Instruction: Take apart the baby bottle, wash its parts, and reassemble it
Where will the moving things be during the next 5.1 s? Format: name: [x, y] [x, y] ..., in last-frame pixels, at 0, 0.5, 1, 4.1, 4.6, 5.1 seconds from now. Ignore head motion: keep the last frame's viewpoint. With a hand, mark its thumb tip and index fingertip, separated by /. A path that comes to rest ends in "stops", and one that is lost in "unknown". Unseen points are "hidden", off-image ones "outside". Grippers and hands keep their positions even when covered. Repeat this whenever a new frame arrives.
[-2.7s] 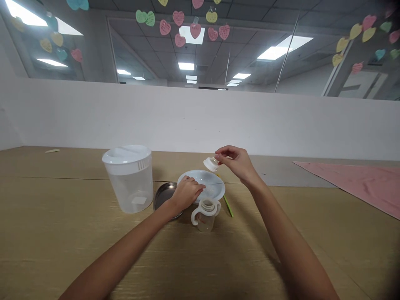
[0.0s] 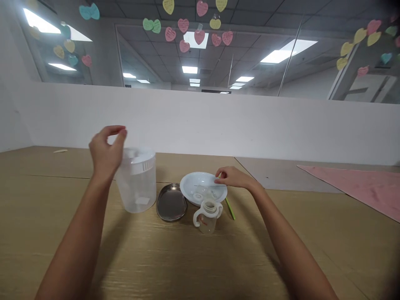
translucent pitcher with white lid: [136, 180] [137, 180] [158, 180] [137, 181] stops
yellow sponge brush with green handle: [227, 203] [227, 203] [227, 203] [227, 203] [233, 187] [238, 166]
bottle straw with weighted ball: hidden hidden hidden hidden [208, 195] [205, 176]
left hand: [124, 131]/[123, 129] [114, 147]/[124, 160] [155, 147]/[147, 159] [205, 192]/[205, 195] [209, 196]/[204, 195] [203, 179]/[204, 180]
right hand: [215, 182]/[217, 180] [220, 177]/[223, 177] [221, 179]/[222, 177] [224, 206]/[234, 207] [237, 194]/[240, 195] [245, 174]/[244, 176]

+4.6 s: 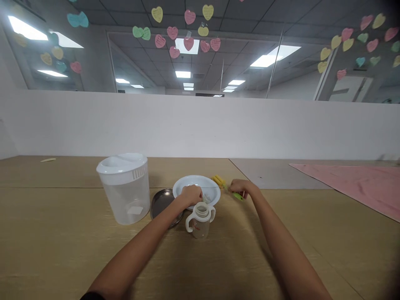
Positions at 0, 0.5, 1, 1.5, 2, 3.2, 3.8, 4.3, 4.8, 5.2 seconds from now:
yellow sponge brush with green handle: [227, 188] [229, 167] [216, 170] [216, 169] [216, 172] [213, 167] [213, 169] [212, 179] [215, 178] [216, 178]
bottle straw with weighted ball: [202, 197] [198, 178] [196, 167] [192, 168] [191, 168] [190, 165] [188, 165] [187, 167] [158, 202] [158, 203]
left hand: [203, 199]/[199, 198] [196, 182]/[197, 183] [197, 165]/[197, 167] [195, 167]/[195, 170] [191, 167]/[190, 168] [191, 159]/[194, 160] [190, 157]/[193, 157] [188, 161]/[187, 161] [168, 190]/[167, 191] [178, 188]/[177, 188]
right hand: [231, 196]/[234, 196] [237, 175]/[236, 177] [233, 179]/[225, 180] [233, 180]/[224, 180] [234, 181]/[224, 182] [225, 170]/[226, 182] [225, 170]/[236, 184] [225, 181]/[238, 192] [228, 179]/[243, 187] [229, 178]/[243, 185]

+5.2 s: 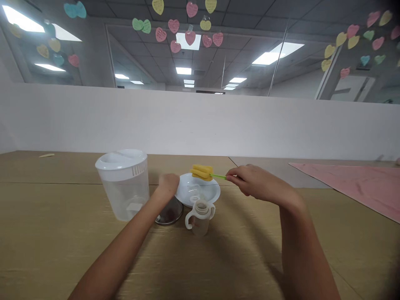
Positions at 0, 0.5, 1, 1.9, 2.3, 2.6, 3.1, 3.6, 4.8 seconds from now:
yellow sponge brush with green handle: [217, 176] [217, 176] [214, 175] [215, 171] [212, 169] [209, 172] [214, 167] [215, 168] [225, 166]
clear dome bottle cap: [193, 190] [193, 189] [190, 162] [195, 166] [194, 162] [193, 166] [193, 161] [191, 164] [164, 193]
left hand: [178, 185]/[177, 185] [192, 191]/[194, 185] [187, 158]/[186, 156] [198, 168]/[196, 161] [193, 158]/[194, 160] [192, 158]/[192, 168] [195, 169]/[192, 157] [192, 170]/[196, 160] [166, 193]/[167, 187]
right hand: [230, 176]/[245, 184] [231, 176]/[244, 185] [229, 174]/[242, 184] [226, 173]/[229, 182] [223, 173]/[237, 186] [221, 175]/[235, 187] [224, 171]/[229, 181] [226, 171]/[237, 183] [233, 169]/[244, 179]

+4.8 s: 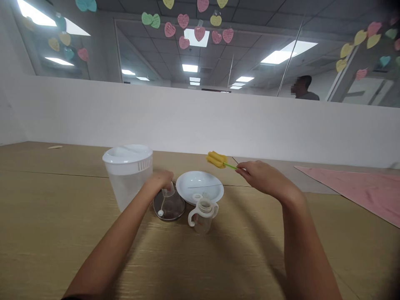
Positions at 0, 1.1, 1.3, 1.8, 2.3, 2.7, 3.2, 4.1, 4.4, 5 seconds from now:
yellow sponge brush with green handle: [230, 166] [227, 168] [227, 169] [223, 172] [223, 172] [223, 172] [219, 176] [220, 175] stops
white screw collar ring: [197, 197] [197, 197] [197, 197] [197, 197] [197, 197] [197, 197] [197, 197] [197, 197] [197, 197] [197, 185]
clear silicone nipple: [205, 196] [204, 192] [200, 176] [201, 172] [206, 174] [198, 167] [194, 165] [172, 205] stops
left hand: [169, 190]/[171, 184] [202, 192]/[206, 193] [198, 178]/[200, 176] [199, 171]/[197, 164] [204, 175]/[203, 171] [197, 170]/[197, 168] [193, 163]/[194, 163] [171, 195]/[175, 193] [187, 188]/[194, 190] [195, 184]/[195, 187]
right hand: [238, 170]/[250, 180] [235, 171]/[244, 183] [234, 172]/[243, 183] [231, 174]/[244, 185] [231, 175]/[243, 186] [231, 175]/[245, 185] [229, 179]/[243, 186] [232, 179]/[245, 186] stops

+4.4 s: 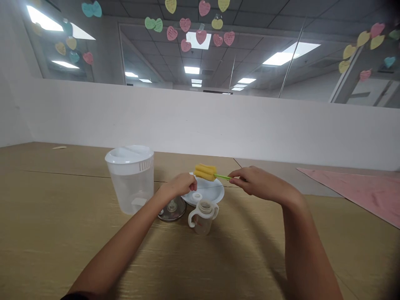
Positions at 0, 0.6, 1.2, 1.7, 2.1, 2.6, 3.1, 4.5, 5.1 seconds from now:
yellow sponge brush with green handle: [221, 176] [223, 175] [218, 175] [221, 173] [221, 173] [222, 173] [221, 164] [215, 177] [237, 168]
baby bottle body with white handles: [203, 217] [203, 217] [203, 217] [203, 217] [203, 217] [203, 217] [207, 209] [198, 174] [193, 172]
white screw collar ring: [197, 196] [198, 185] [197, 159] [176, 180] [171, 203] stops
left hand: [187, 188]/[195, 191] [195, 185]/[195, 188] [195, 160]/[196, 162] [176, 179]/[174, 183] [172, 204]/[171, 202] [199, 206]/[201, 191] [203, 216]/[214, 196] [197, 180]/[208, 168] [199, 178]/[197, 155]
right hand: [232, 179]/[246, 187] [233, 178]/[247, 186] [230, 178]/[244, 186] [233, 176]/[247, 185] [234, 177]/[248, 184] [233, 177]/[247, 184] [234, 168]/[241, 179] [221, 179]/[229, 190] [243, 173]/[245, 179]

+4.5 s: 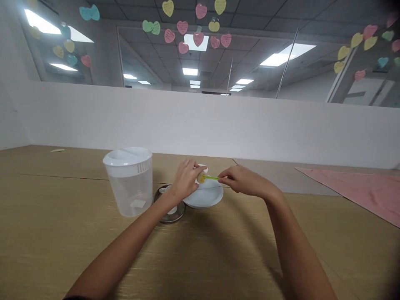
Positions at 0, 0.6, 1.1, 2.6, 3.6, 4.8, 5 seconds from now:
yellow sponge brush with green handle: [212, 178] [235, 168] [231, 197] [229, 207] stops
baby bottle body with white handles: [196, 175] [192, 173] [211, 229] [202, 223] stops
bottle straw with weighted ball: [159, 204] [159, 204] [159, 204] [162, 203] [199, 182] [198, 176] [198, 176]
thin wire straw brush: [203, 188] [203, 188] [203, 188] [203, 177] hidden [216, 180] [217, 180]
left hand: [196, 181]/[207, 169] [197, 179]/[195, 156] [214, 236]/[227, 202] [167, 200]/[167, 201] [199, 178]/[201, 178] stops
right hand: [219, 180]/[227, 190] [241, 173]/[243, 179] [231, 200]/[234, 201] [204, 179]/[207, 182] [236, 166]/[234, 180] [238, 172]/[239, 190] [238, 172]/[239, 190]

